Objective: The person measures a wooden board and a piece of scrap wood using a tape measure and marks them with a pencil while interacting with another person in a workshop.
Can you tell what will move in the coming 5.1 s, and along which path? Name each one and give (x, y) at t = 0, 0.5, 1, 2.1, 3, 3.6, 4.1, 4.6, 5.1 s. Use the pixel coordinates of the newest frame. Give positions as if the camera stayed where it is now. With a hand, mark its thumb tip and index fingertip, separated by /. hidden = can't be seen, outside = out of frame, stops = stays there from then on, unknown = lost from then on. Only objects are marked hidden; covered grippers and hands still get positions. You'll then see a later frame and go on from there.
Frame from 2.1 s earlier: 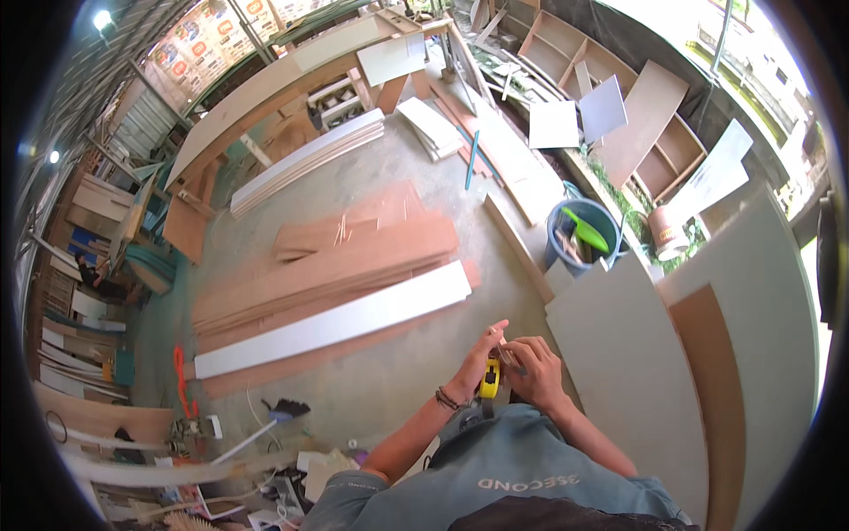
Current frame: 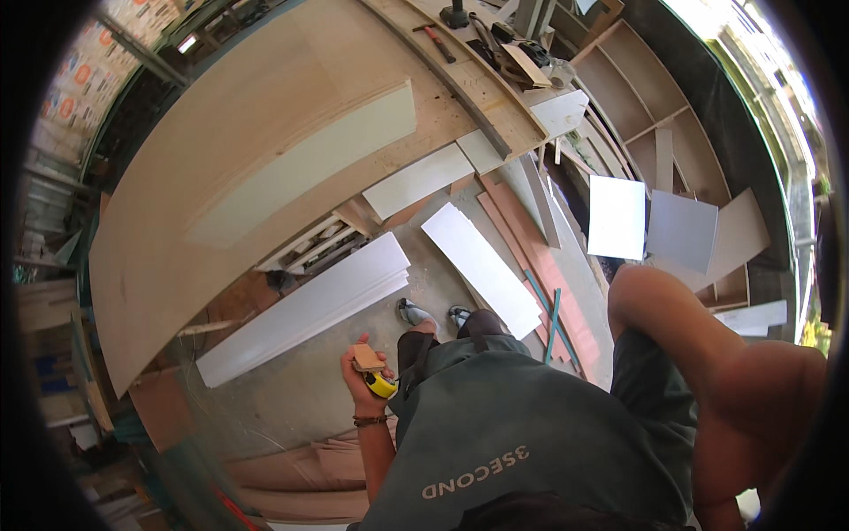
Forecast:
yellow utility knife: (379, 385) (293, 326) (304, 313) (282, 383) (299, 430) (305, 429) (311, 438) (312, 418) (313, 419)
black pencil with blue end: hidden hidden hidden (220, 347) (229, 411) (244, 402) (240, 418) (258, 400) (264, 395)
cream laminate sample with brown back: (367, 357) (287, 304) (279, 290) (258, 367) (270, 420) (267, 423) (274, 428) (260, 422) (276, 413)
dark gray woodgrain laminate sample: hidden hidden (291, 308) (271, 375) (285, 426) (290, 426) (297, 436) (308, 432) (317, 428)
left hand: (347, 349)/(366, 335) (270, 292)/(291, 282) (258, 289)/(272, 272) (231, 364)/(242, 343) (244, 423)/(252, 407) (246, 436)/(242, 403) (252, 439)/(250, 404) (254, 429)/(259, 405) (268, 430)/(268, 409)

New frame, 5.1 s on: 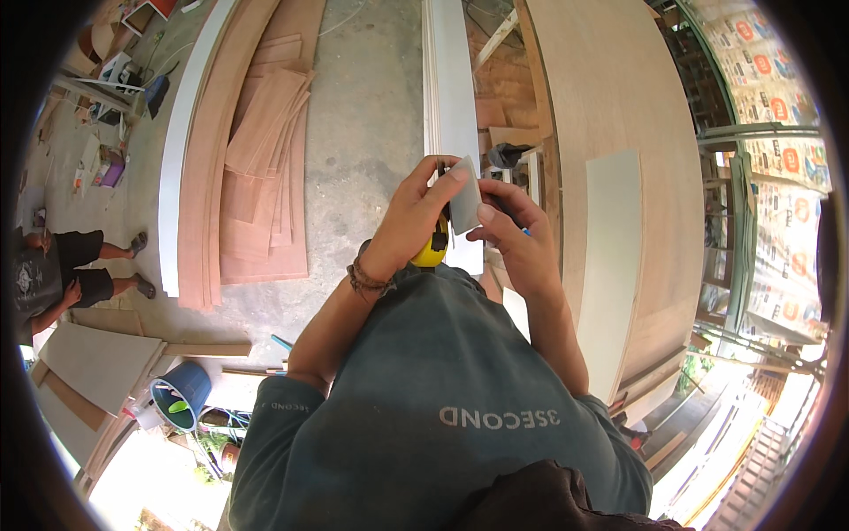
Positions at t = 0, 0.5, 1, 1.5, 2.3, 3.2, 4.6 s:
yellow utility knife: (432, 243) (405, 266) (321, 381) (224, 440) (143, 448) (77, 400) (62, 378)
black pencil with blue end: (504, 212) (448, 213) (317, 275) (136, 328) (51, 321) (53, 300) (52, 259)
cream laminate sample with brown back: (464, 196) (395, 213) (262, 311) (132, 366) (48, 335) (43, 298) (42, 293)
dark gray woodgrain laminate sample: (415, 236) (403, 230) (284, 356) (195, 427) (131, 438) (71, 388) (56, 362)
left hand: (449, 169)/(464, 171) (374, 198)/(393, 178) (261, 355)/(273, 318) (180, 431)/(176, 402) (124, 439)/(125, 425) (66, 386)/(69, 374) (51, 357)/(53, 346)
right hand: (483, 207)/(476, 188) (424, 220)/(416, 195) (299, 293)/(282, 273) (137, 343)/(128, 332) (49, 328)/(47, 322) (53, 298)/(50, 299) (50, 262)/(53, 262)

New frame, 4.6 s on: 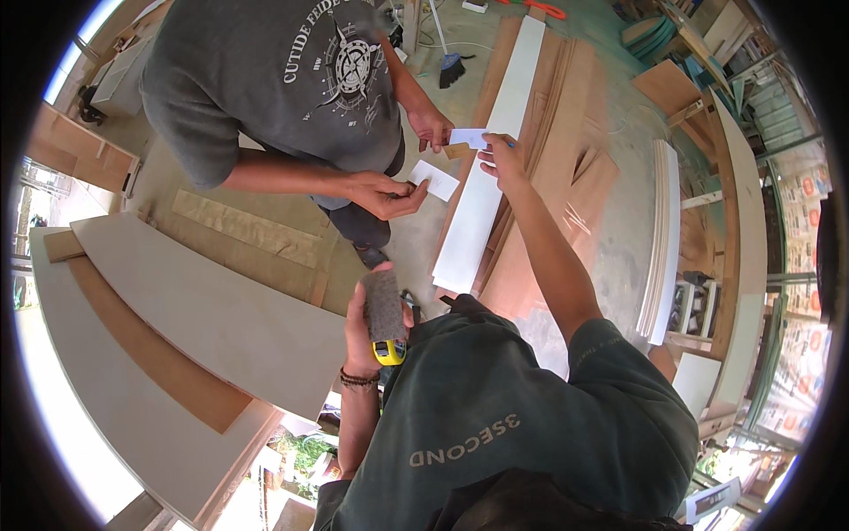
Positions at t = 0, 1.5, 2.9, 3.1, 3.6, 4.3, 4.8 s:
yellow utility knife: (389, 350) (526, 376) (507, 338) (506, 339) (499, 333) (475, 323) (447, 301)
black pencil with blue end: (511, 142) (581, 328) (581, 296) (583, 297) (586, 296) (535, 282) (543, 160)
pale lavender laminate sample: (468, 138) (547, 337) (539, 303) (540, 302) (528, 293) (498, 278) (489, 156)
dark gray woodgrain laminate sample: (383, 305) (535, 367) (519, 331) (519, 332) (512, 323) (474, 286) (449, 262)
left hand: (353, 282)/(389, 264) (530, 290)/(559, 320) (537, 250)/(553, 293) (538, 253)/(555, 293) (519, 246)/(545, 273) (480, 240)/(506, 248) (429, 227)/(461, 230)
right hand: (485, 135)/(487, 141) (564, 344)/(560, 334) (557, 305)/(558, 303) (561, 304)/(560, 301) (555, 299)/(563, 281) (495, 306)/(519, 279) (514, 153)/(523, 159)

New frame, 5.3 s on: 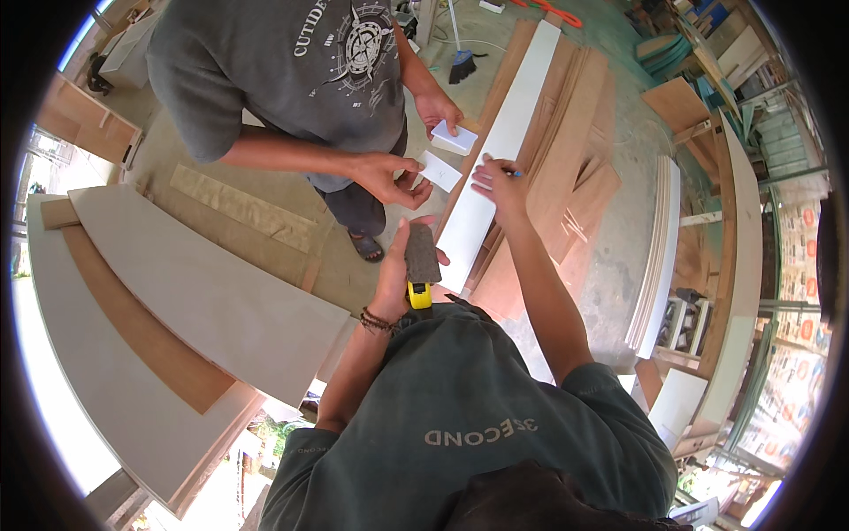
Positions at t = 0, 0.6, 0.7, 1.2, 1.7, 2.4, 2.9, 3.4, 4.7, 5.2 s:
yellow utility knife: (419, 293) (431, 292) (440, 293) (470, 315) (480, 329) (481, 334) (486, 332) (486, 329) (490, 327) (490, 322)
black pencil with blue end: (509, 173) (520, 224) (502, 270) (582, 302) (565, 296) (565, 301) (570, 294) (565, 284) (578, 271) (578, 266)
white laminate sample with brown back: (439, 171) (478, 195) (457, 227) (492, 269) (515, 296) (514, 300) (519, 303) (519, 299) (526, 295) (526, 288)
dark gray woodgrain laminate sample: (422, 254) (434, 249) (447, 254) (511, 270) (488, 313) (487, 319) (491, 317) (491, 315) (495, 314) (495, 309)
left hand: (401, 218)/(434, 221) (408, 212)/(451, 218) (419, 209)/(465, 217) (475, 207)/(533, 236) (521, 232)/(541, 278) (521, 237)/(540, 291) (529, 236)/(548, 284) (523, 233)/(548, 285) (531, 228)/(554, 271) (527, 224)/(554, 268)
right hand: (482, 158)/(486, 165) (487, 216)/(492, 211) (479, 254)/(487, 245) (537, 301)/(534, 277) (533, 310)/(540, 304) (532, 309)/(541, 311) (539, 303)/(543, 303) (534, 294)/(539, 293) (544, 281)/(546, 277) (547, 272)/(550, 272)

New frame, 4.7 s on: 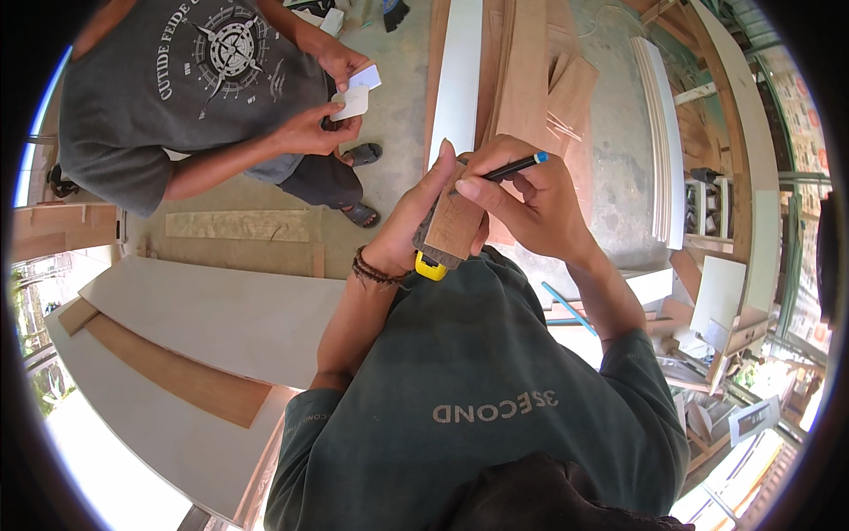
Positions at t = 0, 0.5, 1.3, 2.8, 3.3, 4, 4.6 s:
yellow utility knife: (431, 265) (430, 259) (430, 248) (362, 283) (382, 277) (406, 268) (408, 265)
black pencil with blue end: (509, 169) (507, 163) (532, 157) (370, 161) (430, 212) (457, 197) (467, 191)
white laminate sample with brown back: (455, 216) (453, 209) (455, 194) (344, 169) (353, 163) stops
dark gray woodgrain laminate sample: (432, 248) (431, 243) (435, 233) (366, 237) (399, 227) (427, 222) (429, 215)
left hand: (437, 139)/(493, 178) (434, 136)/(492, 174) (429, 133)/(487, 167) (345, 215)/(380, 208) (371, 180)/(424, 200) (412, 163)/(458, 210) (417, 157)/(462, 202)
right hand: (467, 194)/(470, 188) (467, 183)/(473, 181) (480, 170)/(490, 159) (351, 189)/(355, 138) (409, 236)/(397, 226) (427, 223)/(428, 218) (435, 215)/(438, 210)

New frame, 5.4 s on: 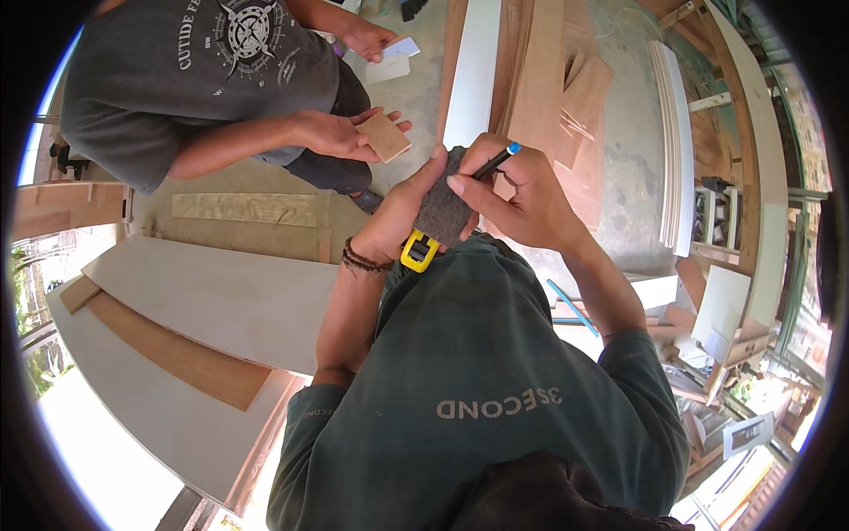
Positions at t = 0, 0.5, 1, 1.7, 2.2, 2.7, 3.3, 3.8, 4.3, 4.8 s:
yellow utility knife: (419, 251) (421, 250) (420, 249) (418, 248) (413, 244) (377, 262) (354, 280) (401, 266) (409, 262) (415, 257)
black pencil with blue end: (491, 165) (500, 153) (500, 155) (498, 142) (502, 150) (468, 108) (459, 101) (450, 197) (463, 189) (473, 177)
dark gray woodgrain laminate sample: (444, 202) (449, 200) (448, 199) (448, 196) (436, 188) (406, 143) (340, 150) stops
gray marbled laminate sample: hidden hidden hidden hidden hidden (379, 211) (360, 223) (410, 208) (420, 204) (425, 200)
left hand: (433, 142)/(475, 183) (434, 142)/(476, 183) (434, 139)/(478, 184) (431, 140)/(474, 184) (411, 148)/(456, 142) (345, 191)/(389, 175) (320, 190)/(391, 176) (385, 160)/(441, 197) (398, 158)/(443, 199) (402, 152)/(451, 191)
right hand: (455, 185)/(459, 178) (462, 171)/(468, 165) (463, 172)/(472, 167) (462, 157)/(473, 157) (471, 146)/(464, 137) (427, 111)/(425, 106) (425, 117)/(413, 116) (404, 218)/(409, 208) (418, 215)/(425, 208) (425, 197)/(436, 190)

